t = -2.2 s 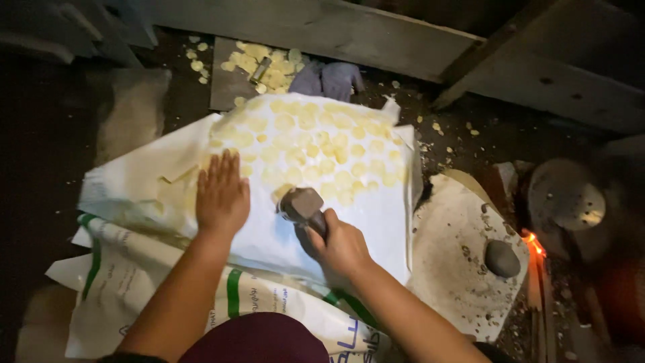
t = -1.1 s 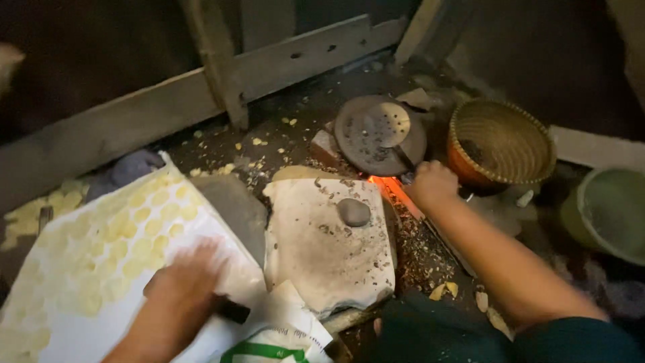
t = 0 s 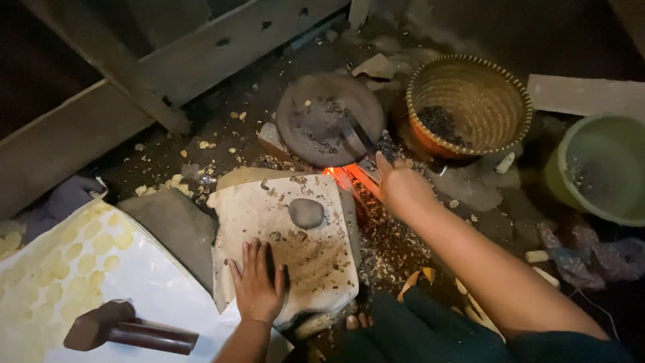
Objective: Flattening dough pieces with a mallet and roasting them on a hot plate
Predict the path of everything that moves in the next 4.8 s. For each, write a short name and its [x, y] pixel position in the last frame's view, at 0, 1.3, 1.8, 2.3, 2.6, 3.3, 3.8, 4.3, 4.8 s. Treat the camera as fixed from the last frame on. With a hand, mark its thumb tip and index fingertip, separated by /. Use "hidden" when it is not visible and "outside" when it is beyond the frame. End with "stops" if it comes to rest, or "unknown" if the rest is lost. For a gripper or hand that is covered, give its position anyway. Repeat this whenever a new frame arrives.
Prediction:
long-handled perforated ladle: [371, 151] [382, 130] [354, 162] [365, 153] [360, 151] [361, 152] [383, 153] [367, 154] [375, 149]
right hand: [382, 182]/[384, 153] [405, 165]/[402, 141] [379, 176]/[376, 180] [384, 167]/[377, 164] [385, 169]/[376, 166] [388, 174]/[382, 167] [421, 183]/[417, 169] [399, 172]/[394, 166] [411, 174]/[407, 166]

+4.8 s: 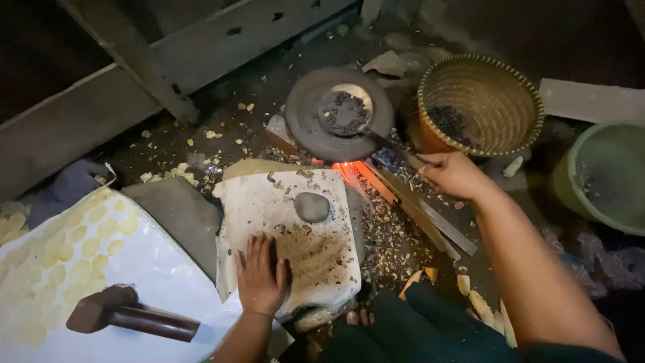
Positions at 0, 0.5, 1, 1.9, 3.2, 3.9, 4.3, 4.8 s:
long-handled perforated ladle: [388, 146] [385, 145] [373, 156] [378, 150] [381, 149] [381, 153] [382, 150] [377, 153]
right hand: [424, 173]/[420, 165] [416, 169]/[414, 160] [415, 179]/[406, 175] [412, 172]/[406, 162] [419, 173]/[407, 165] [420, 172]/[410, 164] stops

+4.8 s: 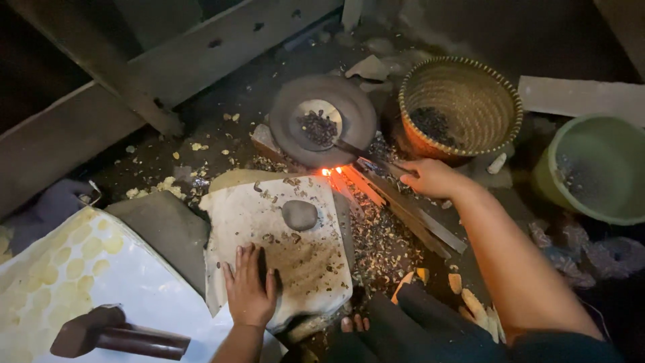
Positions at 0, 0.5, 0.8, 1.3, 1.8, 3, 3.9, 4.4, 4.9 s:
flat pale firewood stick: [424, 218] [424, 218] [424, 218] [396, 197] [383, 219] [371, 202] [381, 217] stops
right hand: [408, 180]/[400, 167] [383, 246]/[382, 243] [362, 213]/[354, 211] [405, 214]/[410, 203] [397, 238]/[401, 235] [379, 229]/[373, 203] [418, 163]/[397, 177] [404, 180]/[400, 173] [366, 148]/[367, 142]

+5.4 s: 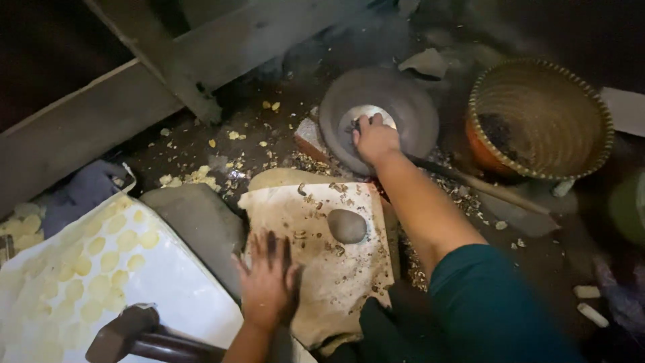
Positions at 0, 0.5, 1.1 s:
left hand: [299, 267]/[282, 234] [298, 229]/[290, 207] [325, 258]/[325, 246]
right hand: [356, 132]/[366, 120] [374, 125]/[373, 122] [343, 240]/[339, 212]

